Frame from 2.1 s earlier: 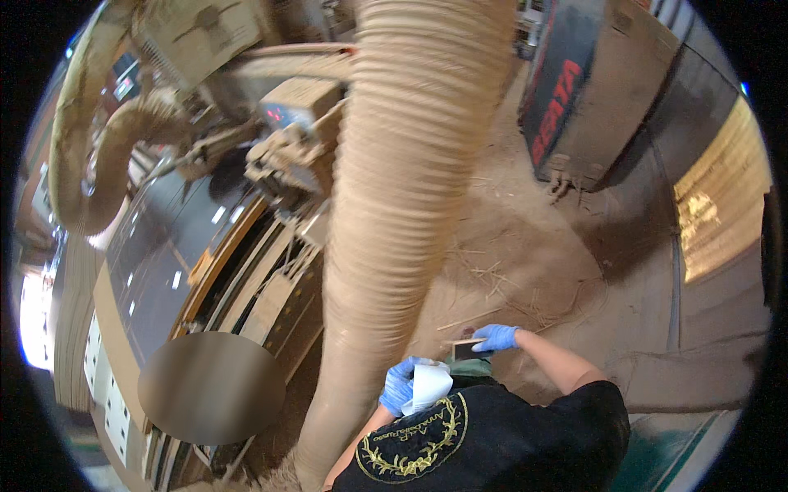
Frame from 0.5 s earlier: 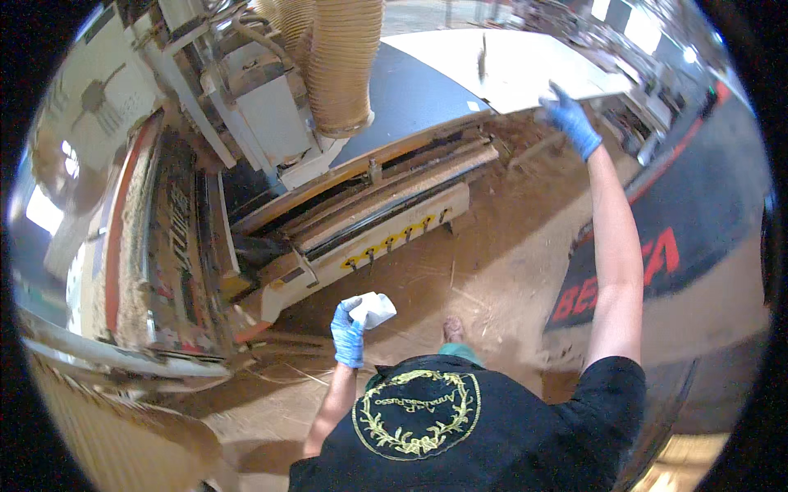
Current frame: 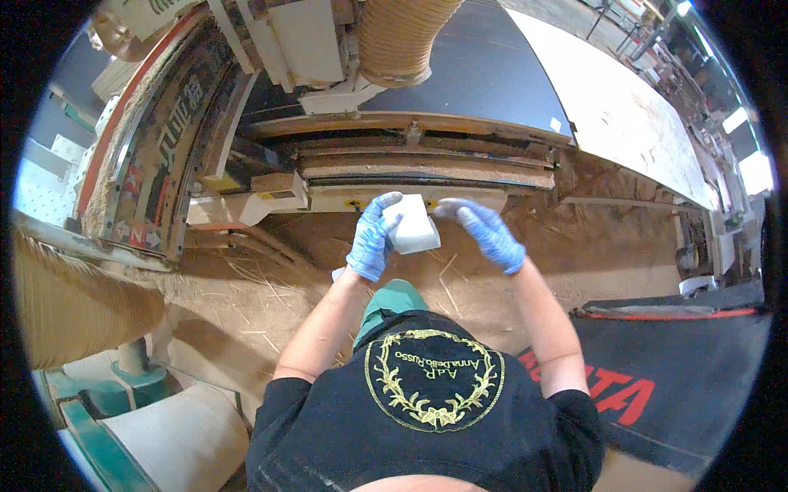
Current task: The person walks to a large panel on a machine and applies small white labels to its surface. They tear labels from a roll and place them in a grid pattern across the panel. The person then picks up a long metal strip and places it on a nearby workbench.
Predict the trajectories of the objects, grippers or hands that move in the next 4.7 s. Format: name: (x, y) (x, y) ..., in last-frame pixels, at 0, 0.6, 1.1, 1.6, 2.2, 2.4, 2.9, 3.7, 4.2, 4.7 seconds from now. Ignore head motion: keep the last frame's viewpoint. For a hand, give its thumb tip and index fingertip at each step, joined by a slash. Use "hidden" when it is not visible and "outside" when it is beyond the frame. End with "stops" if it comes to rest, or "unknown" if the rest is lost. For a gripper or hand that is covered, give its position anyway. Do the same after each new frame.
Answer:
white label backing strip: (411, 224) (373, 189) (370, 182) (378, 173) (360, 168) (357, 178) (387, 163) (360, 201) (310, 195) (304, 170)
small white label: hidden hidden hidden hidden hidden hidden (453, 167) (355, 105) (346, 48) (324, 77)
left hand: (401, 216)/(398, 196) (351, 172)/(344, 154) (363, 175)/(357, 167) (347, 161)/(339, 154) (284, 153)/(266, 145) (260, 188)/(242, 185) (358, 190)/(350, 181) (336, 195)/(336, 196) (291, 192)/(292, 193) (291, 169)/(292, 163)
right hand: (463, 213)/(446, 206) (408, 206)/(397, 190) (397, 196)/(390, 188) (435, 190)/(432, 186) (474, 189)/(472, 188) (471, 179)/(469, 177) (454, 158)/(444, 153) (367, 107)/(365, 108) (349, 55)/(348, 55) (322, 105)/(328, 86)

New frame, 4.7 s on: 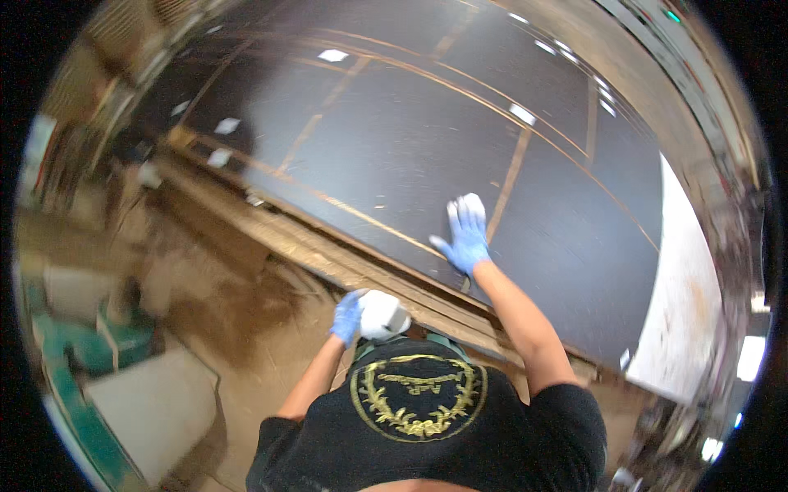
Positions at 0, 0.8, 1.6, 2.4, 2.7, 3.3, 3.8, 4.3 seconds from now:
white label backing strip: (382, 315) (401, 299) (546, 438) (619, 424) (641, 425) (660, 415) (619, 464) (651, 442)
long dark strip with label: (318, 212) (338, 239) (619, 387) (647, 420) (662, 410) (693, 393) (690, 388) (694, 386)
left hand: (366, 302)/(369, 291) (388, 280)/(387, 274) (562, 433)/(571, 414) (627, 420)/(627, 417) (647, 422)/(647, 418) (668, 408)/(668, 406) (672, 395)/(679, 383) (678, 392)/(685, 382)
right hand: (443, 235)/(462, 204) (465, 330)/(477, 306) (526, 472)/(541, 471) (593, 449)/(592, 452) (625, 435)/(625, 436) (661, 416)/(663, 413) (619, 471)/(617, 472) (653, 443)/(651, 444)

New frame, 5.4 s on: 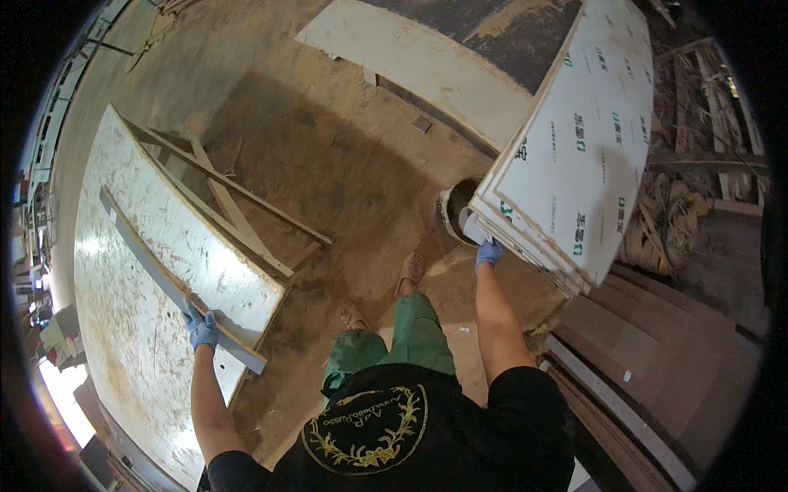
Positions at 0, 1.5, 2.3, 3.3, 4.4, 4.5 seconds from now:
long dark strip with label: (170, 287) (132, 294) (138, 264) (99, 182) (82, 179) (79, 181)
left hand: (210, 314)/(184, 300) (224, 328)/(197, 322) (215, 320)/(205, 340) (139, 202)/(132, 226) (117, 184)/(112, 205) (113, 182)/(109, 201)

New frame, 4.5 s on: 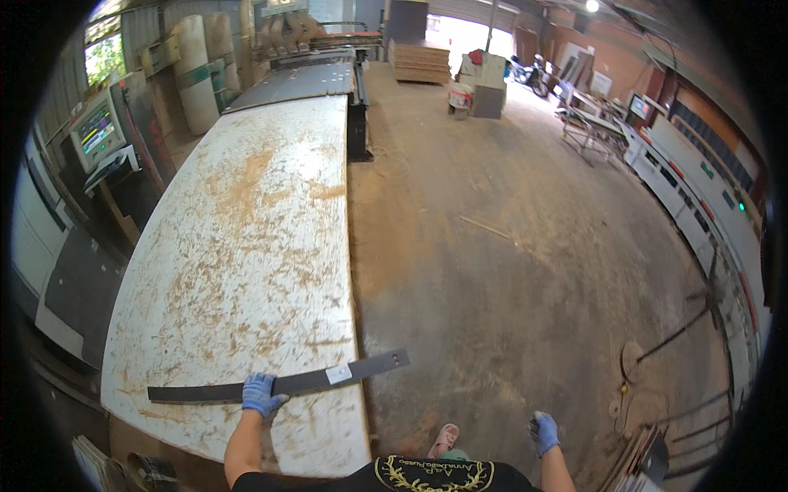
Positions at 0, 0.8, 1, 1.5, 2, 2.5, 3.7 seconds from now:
long dark strip with label: (281, 386) (395, 174) (425, 144) (410, 107) (391, 94) (371, 87) (340, 94)
shorter dark strip with label: hidden hidden (340, 92) (340, 92) (340, 92) (341, 91) (361, 88)
left hand: (287, 403)/(275, 381) (424, 181)/(417, 164) (408, 150)/(395, 144) (357, 123)/(358, 131) (346, 105)/(337, 106) (343, 107)/(327, 104) (341, 113)/(330, 106)
right hand: (532, 409)/(529, 408) (450, 202)/(450, 207) (459, 170)/(462, 172) (426, 122)/(427, 127) (405, 105)/(406, 108) (381, 90)/(382, 94) (350, 97)/(352, 98)

